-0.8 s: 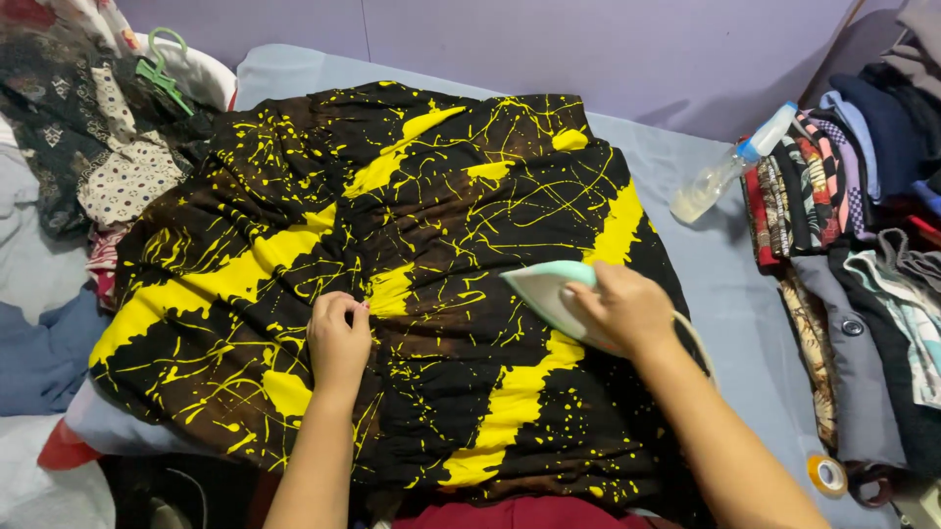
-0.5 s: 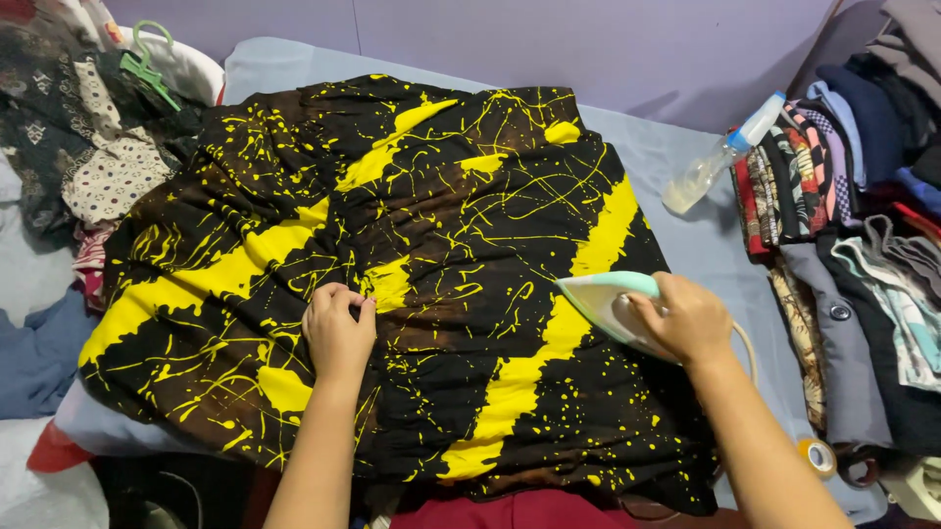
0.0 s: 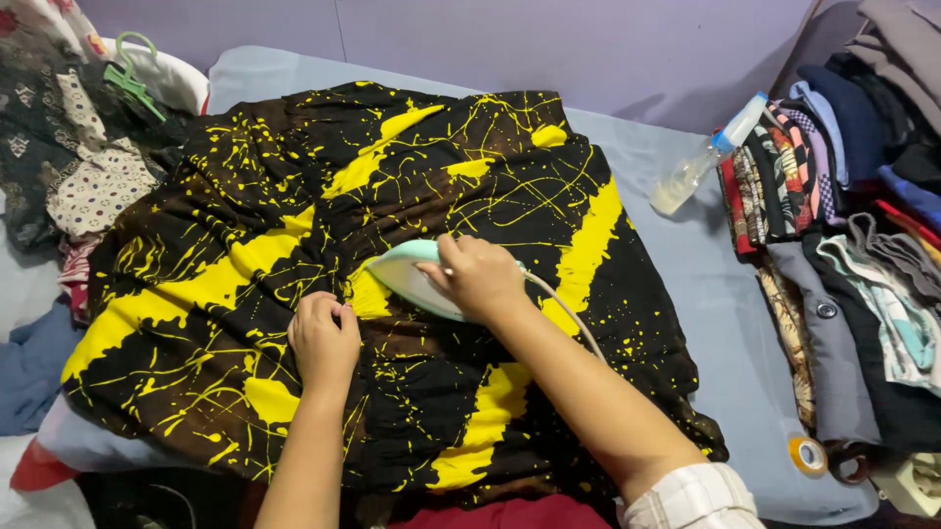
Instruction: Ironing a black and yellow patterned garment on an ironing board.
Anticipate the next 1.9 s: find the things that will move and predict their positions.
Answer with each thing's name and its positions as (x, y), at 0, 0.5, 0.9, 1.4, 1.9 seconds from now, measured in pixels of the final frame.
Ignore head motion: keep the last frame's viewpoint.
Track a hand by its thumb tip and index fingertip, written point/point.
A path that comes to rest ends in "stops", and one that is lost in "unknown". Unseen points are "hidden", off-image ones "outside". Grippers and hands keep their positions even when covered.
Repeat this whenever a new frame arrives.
white and mint green iron: (423, 276) (634, 279) (441, 275) (628, 255) (596, 234)
right hand: (420, 268)/(451, 258) (650, 256)/(680, 261) (443, 263)/(471, 252) (636, 225)/(661, 231) (609, 207)/(635, 211)

